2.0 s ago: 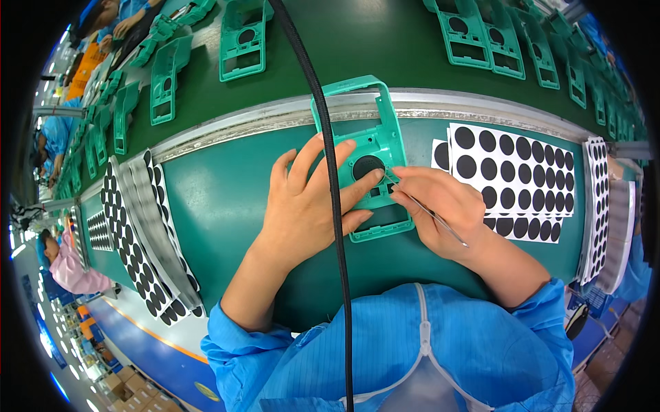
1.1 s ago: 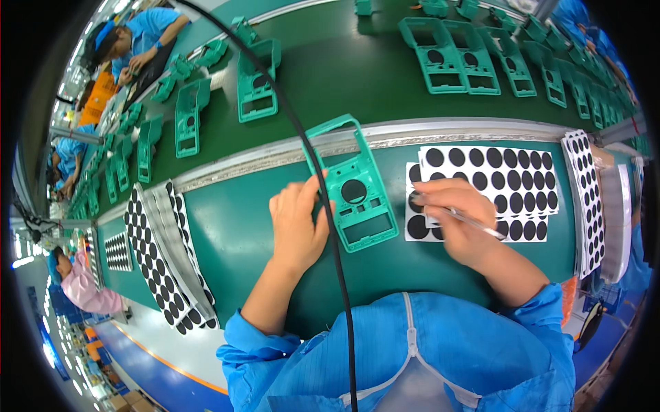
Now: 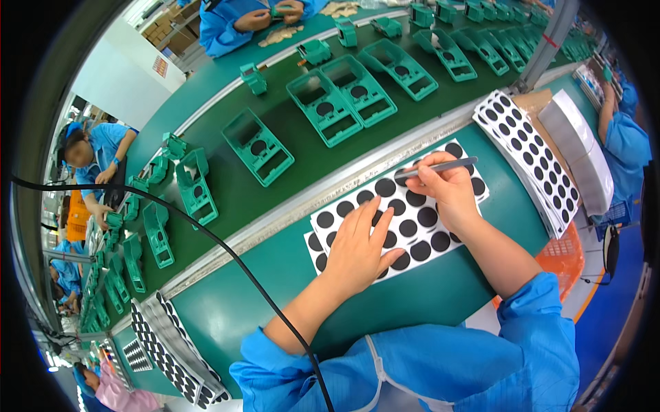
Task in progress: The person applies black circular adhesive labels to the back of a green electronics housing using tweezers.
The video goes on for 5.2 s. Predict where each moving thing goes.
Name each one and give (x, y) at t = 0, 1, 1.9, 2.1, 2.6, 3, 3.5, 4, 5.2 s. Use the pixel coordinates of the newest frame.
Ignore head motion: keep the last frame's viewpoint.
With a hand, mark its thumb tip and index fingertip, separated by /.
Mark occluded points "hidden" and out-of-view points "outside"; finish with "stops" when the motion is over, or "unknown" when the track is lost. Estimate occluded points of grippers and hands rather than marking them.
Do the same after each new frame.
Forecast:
metal tweezers: (438, 168) (430, 157) (450, 145) (439, 142) (338, 238) (330, 246) stops
green plastic housing: (197, 188) (197, 188) (238, 169) (259, 201) (296, 259) stops
black adhesive ring: (385, 187) (405, 179) (394, 163) (392, 160) (284, 268) (280, 271) (279, 271) (287, 269) (286, 269)
left hand: (399, 251)/(391, 210) (395, 216)/(389, 188) (223, 183)/(202, 164) (245, 225)/(218, 197) (282, 290)/(258, 267) (279, 291)/(270, 278) (278, 293)/(276, 278) (280, 294)/(288, 280) (283, 296)/(293, 274)
right hand: (422, 167)/(420, 165) (411, 161)/(413, 162) (453, 138)/(453, 139) (440, 141)/(440, 137) (329, 239)/(328, 239) (318, 249)/(319, 248) (315, 250)/(316, 248) (313, 253)/(314, 250) (307, 258)/(306, 254)

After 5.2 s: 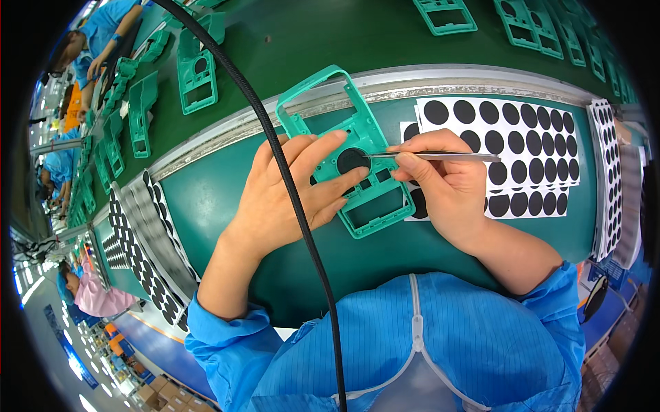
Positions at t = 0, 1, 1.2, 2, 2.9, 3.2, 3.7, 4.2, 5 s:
metal tweezers: (435, 156) (427, 171) (423, 193) (439, 195) (422, 207) (403, 212) (578, 138) (567, 157) (588, 175)
green plastic housing: (349, 157) (346, 159) (344, 160) (341, 163) (346, 163) (351, 155) outside outside outside
black adhesive ring: (354, 164) (351, 165) (349, 165) (347, 169) (351, 168) (357, 161) outside outside outside
left hand: (328, 200)/(357, 174) (329, 204)/(359, 170) (330, 201)/(358, 167) (334, 196)/(363, 164) (330, 192)/(334, 149) (314, 167)/(304, 131) (318, 7)/outside (504, 208)/(526, 174) (504, 207)/(528, 150)
right hand: (401, 158)/(400, 151) (391, 170)/(393, 159) (387, 176)/(388, 168) (395, 180)/(396, 171) (393, 187)/(385, 184) (377, 194)/(372, 191) (569, 128)/(562, 126) (555, 151)/(554, 152) (584, 173)/(581, 172)

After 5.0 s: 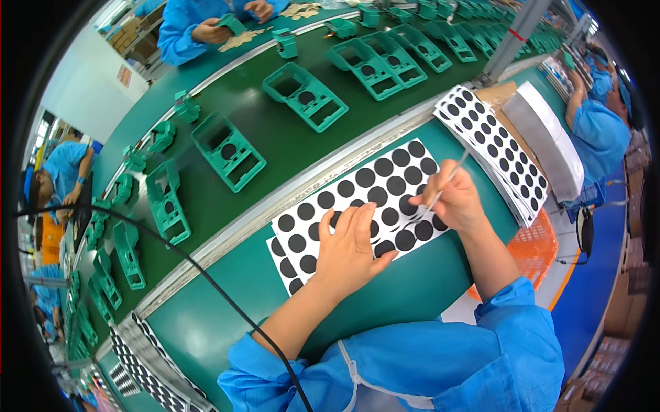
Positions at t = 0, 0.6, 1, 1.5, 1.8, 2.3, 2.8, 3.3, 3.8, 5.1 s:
metal tweezers: (445, 182) (348, 170) (330, 185) (302, 238) (299, 242) (301, 241) (297, 242) (297, 245) (296, 246) (309, 269)
green plastic housing: (168, 205) (181, 197) (235, 264) (258, 268) (258, 269) (257, 270) (257, 269) (256, 269) (253, 270) (248, 273)
black adhesive ring: (409, 208) (309, 201) (285, 217) (257, 274) (254, 275) stops
left hand: (391, 255)/(374, 207) (170, 212)/(151, 190) (230, 284)/(201, 257) (267, 298)/(238, 277) (269, 298)/(243, 279) (269, 298)/(247, 283) (266, 302)/(262, 284) (265, 301)/(266, 282) (262, 299)/(266, 277) (263, 293)/(262, 270)
right hand: (439, 184)/(438, 185) (341, 170)/(342, 169) (321, 187)/(319, 189) (292, 243)/(292, 243) (288, 248)/(288, 246) (289, 248)/(287, 246) (285, 251)/(282, 248) (283, 254)/(280, 252) (281, 255)/(278, 253) (286, 271)/(280, 269)

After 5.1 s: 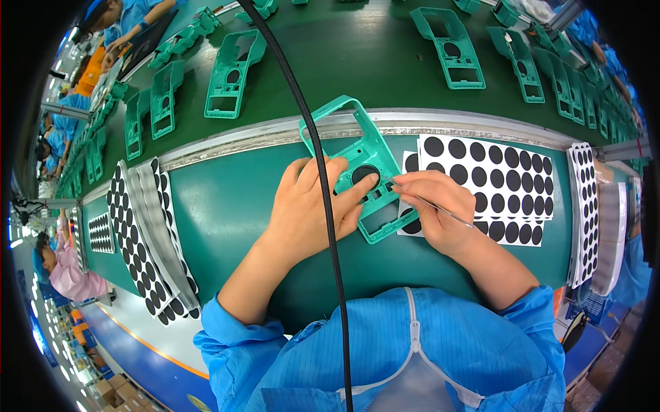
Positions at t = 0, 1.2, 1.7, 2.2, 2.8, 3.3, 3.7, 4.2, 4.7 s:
metal tweezers: (435, 206) (526, 206) (537, 178) (546, 181) (543, 182) (552, 182) (544, 163) (454, 178) (421, 186)
green plastic housing: (361, 173) (419, 141) (395, 29) (411, 37) stops
green plastic housing: (232, 76) (232, 76) (232, 76) (232, 76) (232, 76) (232, 76) (275, 70) (335, 176) (340, 182)
black adhesive ring: (365, 177) (410, 152) (386, 31) (403, 34) stops
black adhesive ring: hidden hidden hidden (520, 182) (520, 182) (519, 178) (497, 153) (375, 188) (347, 189)
left hand: (350, 204)/(373, 179) (355, 143)/(371, 100) (380, 59)/(372, 31) (489, 209)/(507, 184) (493, 206)/(508, 183) (493, 200)/(502, 145) (251, 70)/(233, 42) (324, 198)/(291, 151) (328, 216)/(316, 180)
right hand: (404, 194)/(404, 189) (505, 199)/(510, 191) (525, 170)/(523, 166) (538, 173)/(534, 175) (534, 176)/(533, 177) (556, 180)/(554, 182) (539, 157)/(538, 156) (444, 174)/(442, 171) (404, 186)/(402, 182)

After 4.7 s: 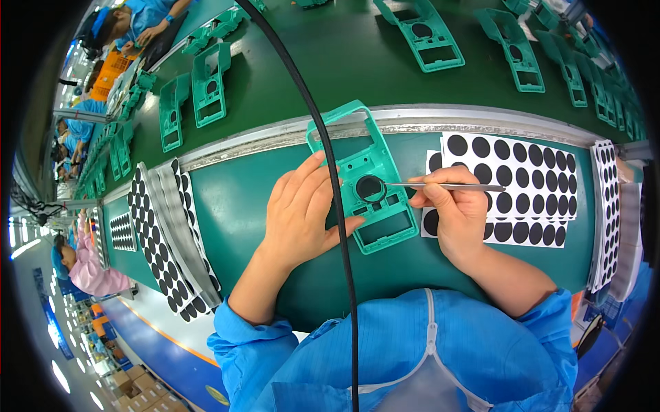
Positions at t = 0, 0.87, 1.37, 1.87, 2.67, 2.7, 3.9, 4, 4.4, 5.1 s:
left hand: (351, 215)/(339, 180) (357, 221)/(341, 187) (358, 221)/(342, 187) (359, 220)/(341, 188) (357, 220)/(343, 177) (357, 221)/(343, 177) (352, 222)/(361, 204) (352, 221)/(363, 203) (351, 220)/(372, 197) (350, 221)/(373, 191)
right hand: (429, 185)/(427, 181) (423, 185)/(422, 179) (423, 184)/(420, 178) (422, 184)/(419, 178) (428, 183)/(427, 176) (427, 183)/(426, 176) (417, 186)/(412, 178) (417, 186)/(413, 178) (416, 186)/(411, 177) (411, 190)/(407, 182)

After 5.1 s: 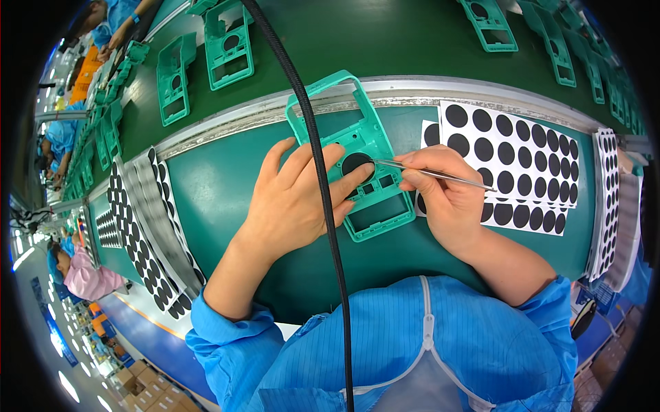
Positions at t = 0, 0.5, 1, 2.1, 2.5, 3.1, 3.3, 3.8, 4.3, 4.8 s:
metal tweezers: (435, 174) (426, 208) (427, 201) (555, 157) (573, 147) (567, 144) (572, 148) (582, 156) (587, 152) (450, 153)
green plastic housing: (353, 162) (354, 161) (354, 163) (366, 40) outside stops
green plastic housing: (230, 43) (230, 43) (230, 43) (230, 43) (230, 43) (230, 43) (230, 43) (230, 43) (316, 49) (353, 151)
black adhesive ring: (358, 168) (358, 168) (358, 169) (366, 40) outside stops
black adhesive ring: hidden hidden hidden hidden (550, 140) (550, 140) (550, 139) (545, 135) (542, 125) (362, 161)
left hand: (339, 205)/(364, 172) (340, 202)/(366, 169) (339, 201)/(363, 164) (331, 46)/(314, 13) (507, 146)/(518, 115) (521, 165)/(531, 139) (523, 164)/(529, 136) (456, 67)/(445, 24) (298, 63)/(282, 28) (327, 187)/(312, 136)
right hand: (407, 171)/(404, 162) (393, 193)/(399, 185) (399, 187)/(399, 179) (540, 149)/(535, 142) (567, 137)/(563, 136) (558, 135)/(555, 135) (560, 139)/(558, 138) (575, 146)/(574, 147) (579, 142)/(577, 142) (433, 152)/(429, 147)

